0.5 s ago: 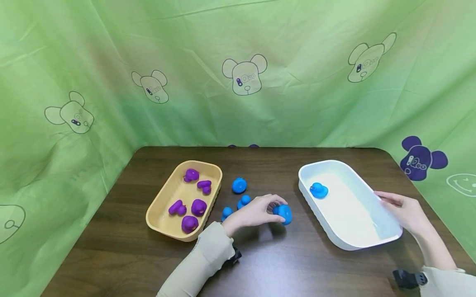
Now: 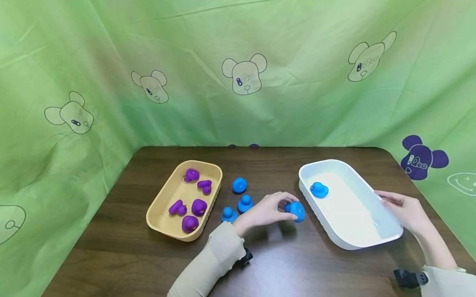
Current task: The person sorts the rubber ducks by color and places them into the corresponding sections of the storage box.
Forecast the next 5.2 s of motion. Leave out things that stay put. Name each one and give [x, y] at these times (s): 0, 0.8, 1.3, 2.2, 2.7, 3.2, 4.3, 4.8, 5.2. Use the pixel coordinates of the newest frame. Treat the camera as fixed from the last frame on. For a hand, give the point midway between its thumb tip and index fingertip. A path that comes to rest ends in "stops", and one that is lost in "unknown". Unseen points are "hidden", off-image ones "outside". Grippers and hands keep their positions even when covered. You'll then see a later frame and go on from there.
blue rubber duck: [295, 212] [316, 206] [323, 205] [331, 203] [331, 201] [336, 219] stops
left hand: [310, 209] [331, 205] [338, 203] [347, 201] [347, 200] [342, 202] [314, 207] [300, 206] [288, 208]

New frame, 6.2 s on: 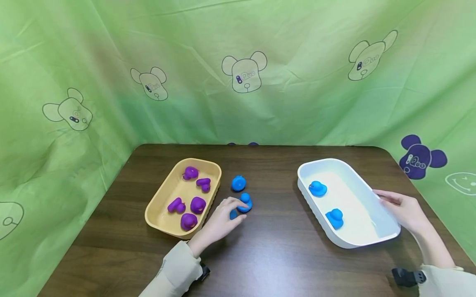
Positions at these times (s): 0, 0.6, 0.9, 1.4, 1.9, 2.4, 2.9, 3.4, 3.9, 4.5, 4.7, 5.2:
blue rubber duck: [232, 214] [232, 214] [229, 215] [229, 215] [229, 216] [229, 216] [232, 214] [236, 211] [245, 209] [260, 206] [266, 205] [277, 203]
left hand: [259, 212] [250, 209] [248, 208] [246, 209] [245, 211] [244, 210] [247, 208] [250, 205] [259, 202] [275, 200] [280, 199] [291, 197]

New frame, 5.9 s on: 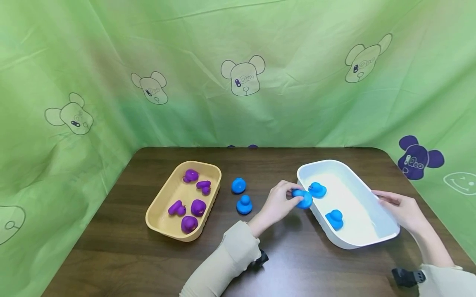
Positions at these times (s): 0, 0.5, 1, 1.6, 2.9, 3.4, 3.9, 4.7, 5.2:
blue rubber duck: [302, 199] [318, 198] [324, 198] [326, 199] [322, 204] stops
left hand: [316, 193] [331, 193] [338, 193] [341, 194] [334, 195] [324, 196] [313, 197] [291, 196] [279, 195]

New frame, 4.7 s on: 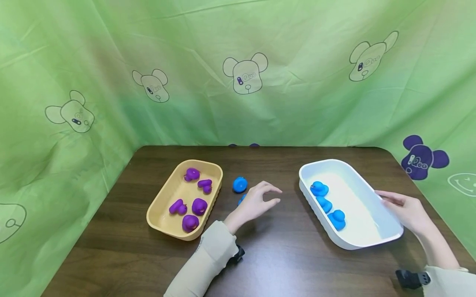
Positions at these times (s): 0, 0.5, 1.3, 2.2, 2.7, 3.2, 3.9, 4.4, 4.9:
blue rubber duck: [242, 200] [242, 200] [242, 200] [246, 204] [247, 204] [247, 204] [247, 205] [248, 203] [257, 201]
left hand: [293, 196] [280, 195] [266, 195] [261, 197] [261, 198] [261, 198] [261, 201] [262, 198] [273, 196]

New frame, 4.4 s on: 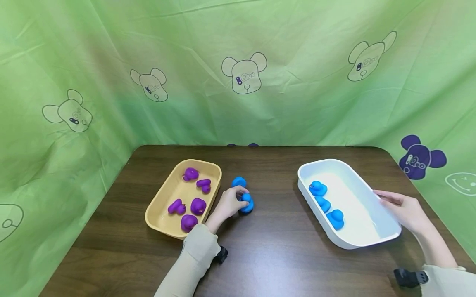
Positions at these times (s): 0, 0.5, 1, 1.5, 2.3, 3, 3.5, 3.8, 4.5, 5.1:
blue rubber duck: [247, 203] [256, 201] [269, 199] [280, 199] [303, 200] [324, 207] [337, 213] [345, 217] [354, 225] [361, 228]
left hand: [261, 198] [272, 196] [285, 195] [295, 194] [319, 195] [341, 203] [354, 209] [363, 214] [372, 222] [379, 225]

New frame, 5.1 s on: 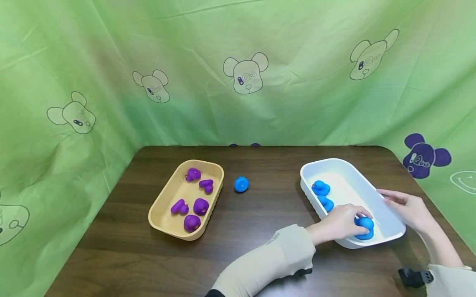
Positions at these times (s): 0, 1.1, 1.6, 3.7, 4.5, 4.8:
blue rubber duck: [364, 228] [377, 222] stops
left hand: [382, 224] [368, 218] [345, 207] [274, 181] [265, 181] [263, 180]

